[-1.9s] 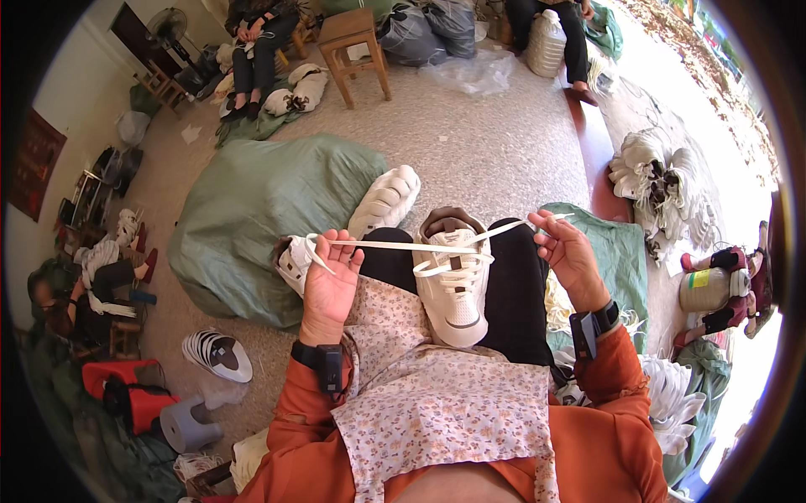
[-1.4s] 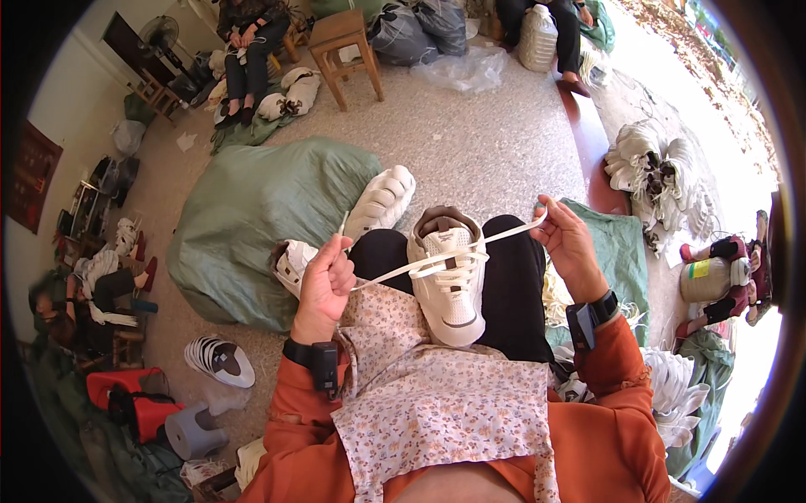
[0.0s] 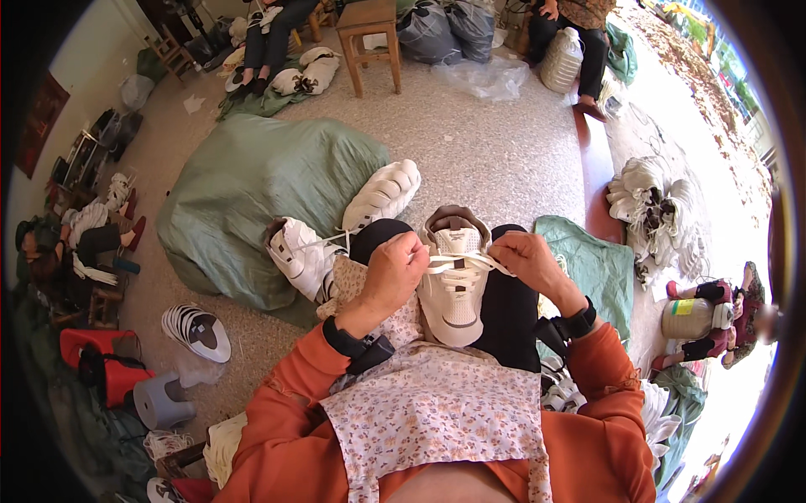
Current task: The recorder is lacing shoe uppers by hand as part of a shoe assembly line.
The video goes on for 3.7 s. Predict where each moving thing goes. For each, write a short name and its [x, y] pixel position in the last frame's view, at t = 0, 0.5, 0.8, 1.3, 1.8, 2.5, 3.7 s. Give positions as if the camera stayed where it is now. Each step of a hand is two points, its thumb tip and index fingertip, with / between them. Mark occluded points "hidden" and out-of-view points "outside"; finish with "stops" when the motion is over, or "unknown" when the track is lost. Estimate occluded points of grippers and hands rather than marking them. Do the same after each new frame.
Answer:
left hand: [426, 247]/[416, 253] [430, 225]/[429, 228] [433, 248]/[435, 238] [443, 253]/[434, 241] [449, 245]/[431, 244] [430, 268]/[435, 265] [432, 257]/[424, 248]
right hand: [495, 248]/[492, 251] [496, 225]/[496, 221] [453, 245]/[449, 239] [486, 216]/[484, 216] [480, 223]/[485, 224] [510, 208]/[514, 204] [447, 242]/[445, 235]

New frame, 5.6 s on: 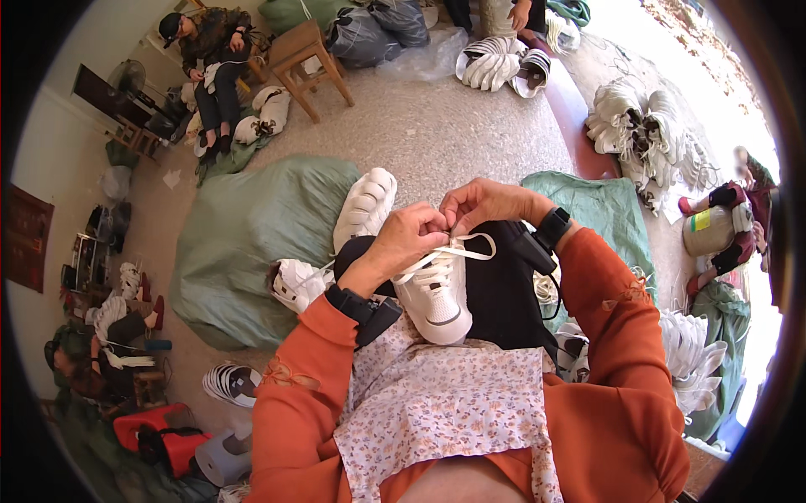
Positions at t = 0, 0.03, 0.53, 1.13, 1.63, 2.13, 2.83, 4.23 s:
white sneaker upper: [433, 282] [433, 282] [429, 276] [431, 275] [432, 275] [432, 275] [433, 276] [501, 270]
flat white shoelace: [436, 260] [436, 260] [427, 253] [431, 256] [431, 256] [430, 257] [429, 257] [519, 242]
left hand: [443, 237]/[441, 233] [444, 237]/[443, 232] [359, 234]/[357, 228] [385, 265]/[410, 251] [388, 262]/[410, 253] [386, 261]/[406, 254] [406, 278]/[402, 270] [431, 230]/[423, 225]
right hand: [456, 236]/[449, 229] [456, 235]/[449, 228] [453, 198]/[450, 217] [469, 241]/[462, 231] [464, 232]/[462, 226] [460, 229]/[458, 231] [469, 255]/[463, 245] [492, 242]/[475, 219]

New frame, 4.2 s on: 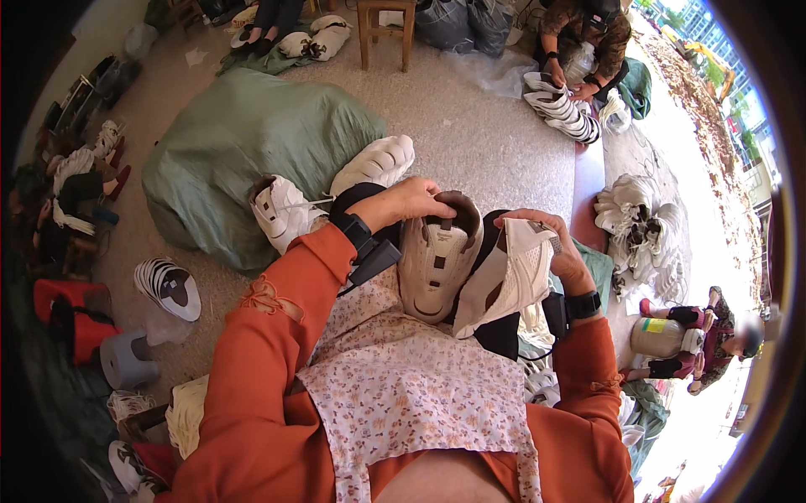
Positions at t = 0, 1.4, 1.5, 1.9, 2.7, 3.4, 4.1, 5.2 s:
white sneaker upper: [510, 274] [431, 314] [430, 314] [421, 314] hidden hidden hidden hidden
white sneaker upper: [437, 259] [472, 210] [465, 213] [430, 232] [434, 255] [442, 260] [441, 260] [439, 250]
flat white shoelace: hidden hidden hidden hidden hidden hidden [507, 303] [512, 254]
left hand: [455, 212]/[443, 205] [501, 122]/[496, 124] [495, 132]/[490, 135] [445, 165]/[444, 173] [440, 203]/[437, 189] [464, 251]/[472, 206] [462, 253]/[471, 209] [516, 291]/[552, 215]
right hand: [512, 247]/[503, 222] [474, 210]/[463, 197] [473, 213]/[465, 197] [498, 188]/[485, 189] [460, 200]/[451, 182] [509, 325]/[518, 312] [503, 306]/[507, 301] [533, 265]/[522, 256]

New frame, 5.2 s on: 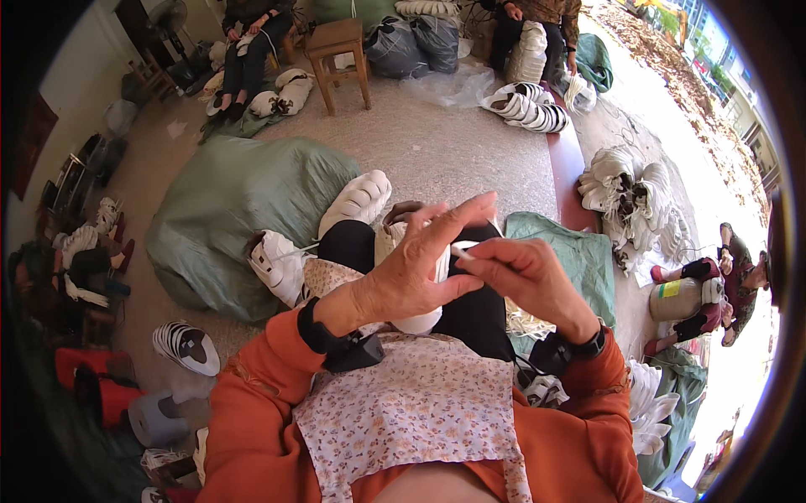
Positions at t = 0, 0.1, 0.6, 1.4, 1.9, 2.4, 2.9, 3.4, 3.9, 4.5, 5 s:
white sneaker upper: [409, 258] [409, 258] [409, 258] [409, 258] [409, 258] [407, 267] [411, 272] [413, 276] [413, 265] stops
flat white shoelace: [462, 253] [445, 261] [361, 266] [410, 315] [406, 307] [418, 307] [414, 306] [416, 308] [410, 314] [403, 324] [406, 340]
left hand: [473, 286]/[486, 206] [451, 297]/[464, 247] [181, 292]/[194, 319] [146, 301]/[153, 291] [255, 231]/[268, 225] [408, 249]/[413, 208] [425, 260]/[413, 197] [426, 255]/[408, 193] [333, 222]/[342, 207] [198, 327]/[198, 317] [214, 283]/[218, 271]
right hand: [483, 258]/[474, 253] [470, 256]/[462, 253] [513, 239]/[509, 251] [670, 266]/[666, 260] [538, 258]/[530, 283] [513, 275]/[507, 282] [425, 203]/[419, 199] [408, 205]/[405, 198] [476, 326]/[483, 324] [664, 261]/[656, 255] [668, 260]/[665, 246]

